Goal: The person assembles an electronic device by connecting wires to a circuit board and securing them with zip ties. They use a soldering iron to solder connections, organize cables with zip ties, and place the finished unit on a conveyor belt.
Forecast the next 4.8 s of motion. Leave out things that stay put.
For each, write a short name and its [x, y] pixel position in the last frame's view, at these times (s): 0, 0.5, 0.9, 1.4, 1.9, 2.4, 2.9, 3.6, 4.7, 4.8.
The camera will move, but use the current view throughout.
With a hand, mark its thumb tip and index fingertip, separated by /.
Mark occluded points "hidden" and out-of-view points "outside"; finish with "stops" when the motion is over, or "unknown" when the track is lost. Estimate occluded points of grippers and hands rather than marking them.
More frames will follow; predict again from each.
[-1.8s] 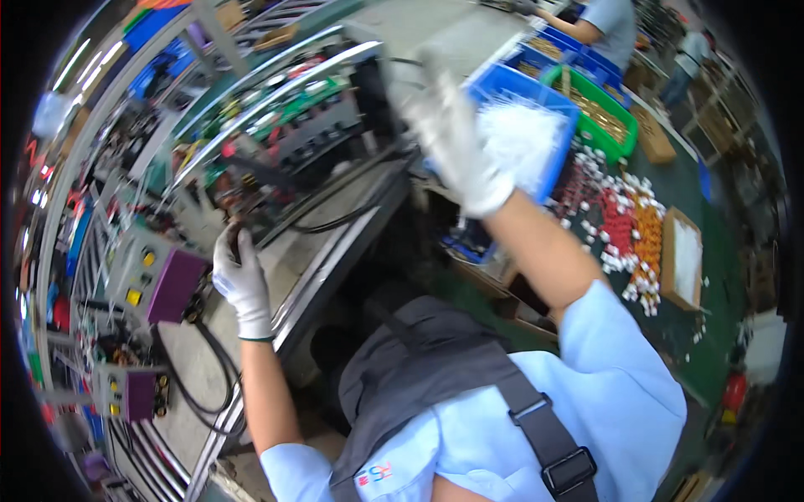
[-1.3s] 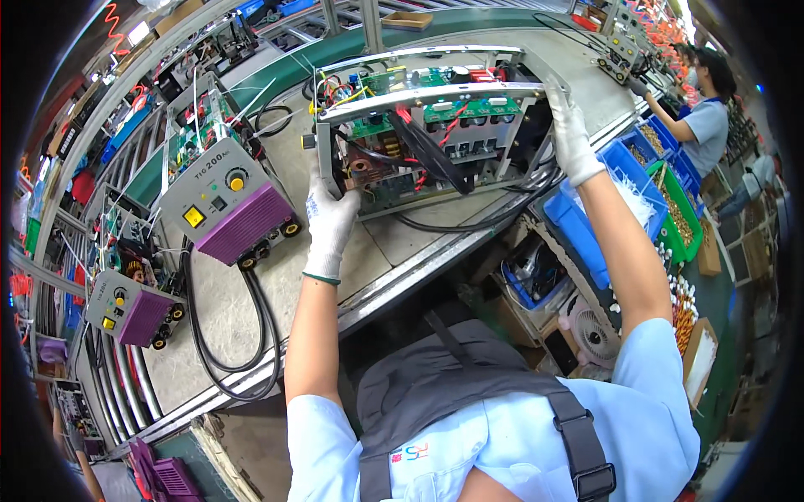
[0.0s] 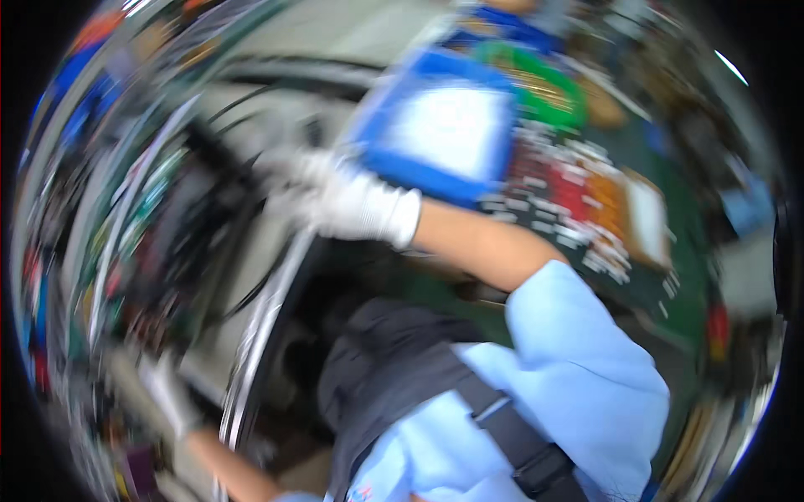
open welding machine chassis: [176, 238] [169, 209] [167, 212] stops
red and black twisted wire with white connectors: hidden hidden [558, 147] [564, 123] [420, 174] [231, 347] [219, 317] [185, 240] [185, 283] [190, 283]
left hand: [169, 347]/[150, 332] [151, 321]/[131, 311] [152, 324]/[136, 313] [154, 322]/[131, 315] [264, 327]/[241, 314] [250, 388]/[240, 376] [234, 359]/[226, 352] [224, 315]/[208, 305] [215, 327]/[212, 311] [211, 327]/[212, 311]
right hand: [299, 206]/[286, 167] [586, 161]/[594, 160] [558, 139]/[569, 140] [561, 121]/[561, 120] [440, 175]/[432, 165] [265, 381]/[238, 365] [231, 344]/[221, 339] [176, 256]/[171, 253] [215, 306]/[185, 302] [235, 319]/[197, 308]

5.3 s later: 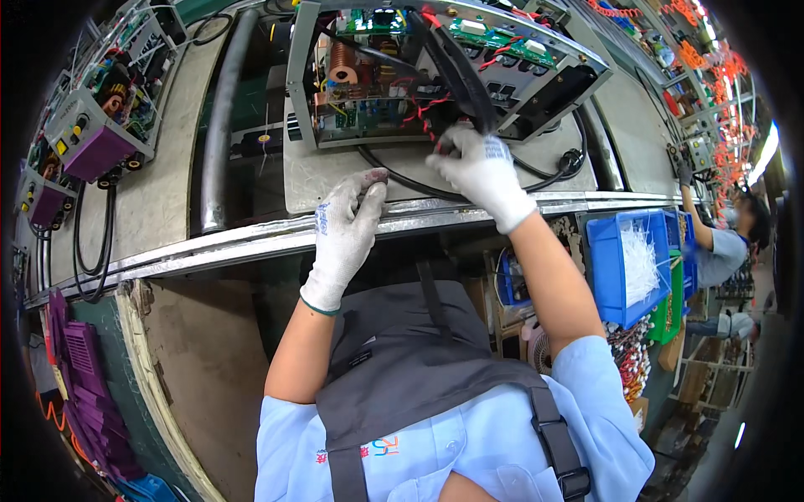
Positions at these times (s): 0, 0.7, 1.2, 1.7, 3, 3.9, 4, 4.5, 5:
bunch of white zip ties: hidden hidden hidden hidden [623, 266] [698, 260] [635, 281] [347, 212] [330, 184]
white zip tie: hidden hidden hidden hidden hidden hidden hidden [406, 249] [525, 150]
left hand: [379, 188]/[380, 179] [389, 205]/[387, 185] [394, 211]/[393, 188] [398, 219]/[398, 193] [354, 191]/[351, 178] [538, 229]/[545, 150] [597, 285]/[618, 200] [357, 144]/[401, 139] [386, 133]/[404, 131]
right hand: [437, 160]/[445, 152] [445, 121]/[446, 133] [449, 113]/[448, 115] [440, 122]/[439, 123] [605, 289]/[600, 263] [724, 252]/[716, 244] [679, 248]/[673, 239] [432, 254]/[406, 240] [563, 198]/[558, 176]

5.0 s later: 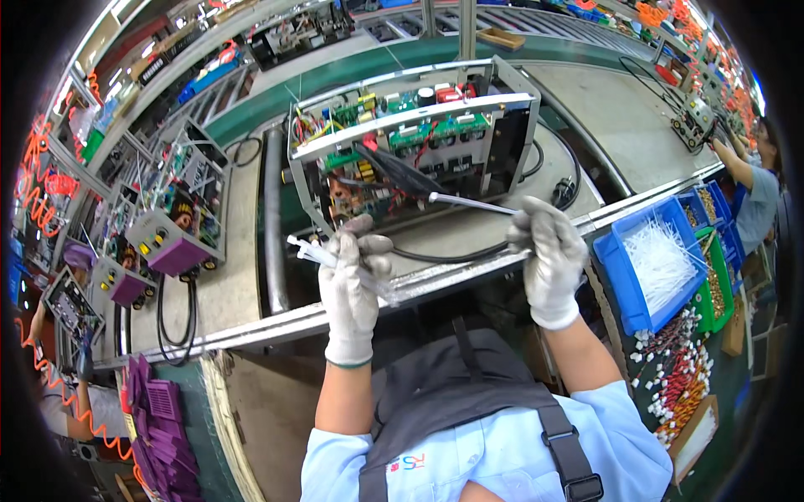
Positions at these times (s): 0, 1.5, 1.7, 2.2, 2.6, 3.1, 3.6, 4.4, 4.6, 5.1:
bunch of white zip ties: [342, 266] [420, 162] [411, 142] [427, 146] [441, 136] [424, 127] [372, 201] [348, 233] [320, 224] [316, 180]
white zip tie: [475, 203] [467, 189] [462, 180] [454, 121] [458, 106] [460, 120] hidden hidden hidden hidden
white zip tie: hidden hidden hidden hidden hidden hidden hidden [380, 214] [365, 232] [359, 199]
left hand: [365, 227]/[388, 219] [450, 147]/[450, 149] [450, 129]/[453, 134] [451, 132]/[449, 126] [460, 138]/[462, 143] [451, 128]/[434, 117] [404, 193]/[425, 199] [365, 232]/[374, 220] [358, 218]/[370, 221] [339, 161]/[350, 164]
right hand: [520, 229]/[510, 213] [452, 106]/[447, 105] [449, 107]/[439, 102] [469, 121]/[460, 112] [468, 105]/[458, 100] [473, 135]/[466, 126] [444, 154]/[439, 146] [393, 186]/[380, 172] [363, 187]/[345, 172] [340, 134]/[349, 126]

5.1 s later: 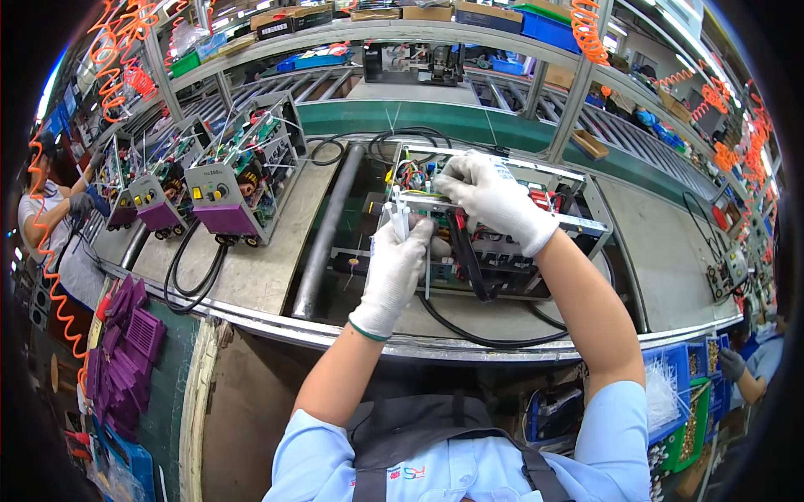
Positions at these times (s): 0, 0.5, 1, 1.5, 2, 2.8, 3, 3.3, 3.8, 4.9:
bunch of white zip ties: [400, 223] [395, 223] [415, 228] [414, 226] [423, 216] [340, 269] [349, 247] [348, 177] [391, 148] [407, 148]
white zip tie: [428, 257] [436, 214] [445, 209] [443, 211] [434, 232] [431, 240] stops
white zip tie: hidden hidden hidden hidden hidden [432, 264] [422, 242] [390, 169] [406, 157] [415, 161]
left hand: [427, 217]/[435, 223] [435, 222]/[437, 213] [440, 230]/[440, 228] [440, 230]/[441, 230] [427, 220]/[413, 202] [371, 269]/[383, 257] [368, 243]/[377, 227] [368, 190]/[366, 192] [374, 162]/[377, 159] [390, 162]/[391, 166]
right hand: [437, 192]/[445, 186] [451, 210]/[446, 199] [454, 202]/[445, 194] [450, 210]/[443, 204] [437, 263]/[432, 254] [481, 250]/[475, 241] [471, 245]/[463, 233] [438, 169]/[425, 150] [432, 183]/[412, 172] [428, 186]/[419, 181]

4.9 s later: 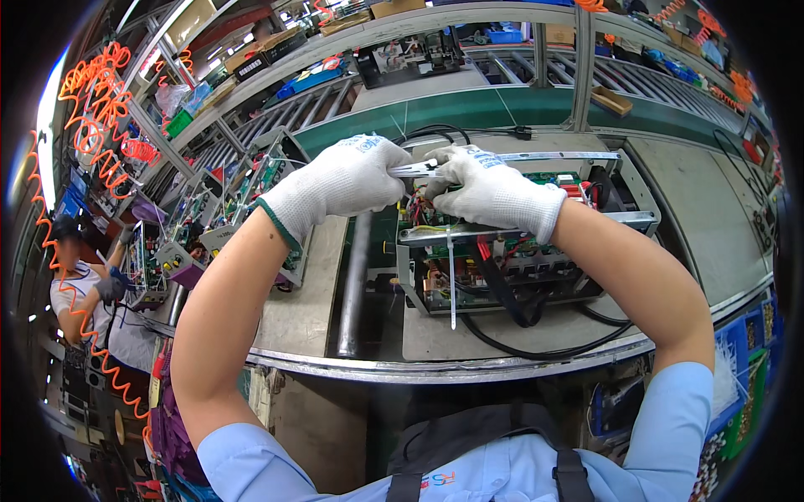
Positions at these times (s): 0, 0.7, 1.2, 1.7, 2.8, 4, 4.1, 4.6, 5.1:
bunch of white zip ties: [408, 171] [410, 171] [375, 171] [375, 185] [419, 177] [477, 408] [453, 402] [456, 390] [452, 269]
white zip tie: [421, 182] [424, 183] [436, 181] [436, 189] [425, 145] [446, 147] stops
left hand: [392, 193]/[397, 194] [410, 204]/[406, 205] [418, 187]/[421, 196] [411, 183]/[416, 194] [420, 189]/[413, 178] [481, 420]/[494, 416] [457, 396]/[474, 387] [477, 389]/[483, 382] [464, 263]/[474, 262]
right hand: [442, 208]/[433, 201] [436, 203]/[443, 205] [448, 185]/[451, 183] [450, 163]/[454, 185] [433, 119]/[428, 135] [495, 405]/[494, 398] [524, 382]/[520, 370] [538, 368]/[537, 351] [477, 293]/[492, 268]

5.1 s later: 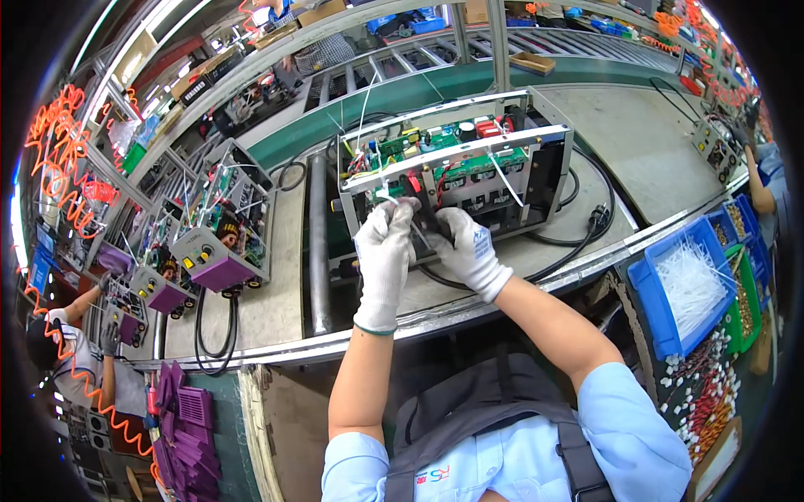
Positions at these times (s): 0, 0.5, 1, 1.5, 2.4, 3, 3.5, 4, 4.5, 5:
bunch of white zip ties: [396, 213] [368, 212] [426, 229] [403, 237] [406, 214] [393, 217] [392, 216] [387, 210] [381, 216] [393, 224]
left hand: [405, 204]/[415, 204] [376, 208]/[382, 203] [427, 226]/[426, 220] [407, 245]/[402, 224] [419, 212]/[414, 215] [404, 211]/[401, 219] [405, 212]/[403, 223] [401, 206]/[399, 216] [405, 209]/[398, 209] [419, 209]/[411, 201]
right hand: [427, 239]/[436, 213] [436, 241]/[443, 228] [448, 233]/[455, 230] [458, 237]/[463, 220] [439, 153]/[432, 151] [457, 177]/[448, 166] [445, 174]/[442, 179] [440, 171]/[430, 176] [447, 182]/[446, 179] [441, 208]/[441, 203]

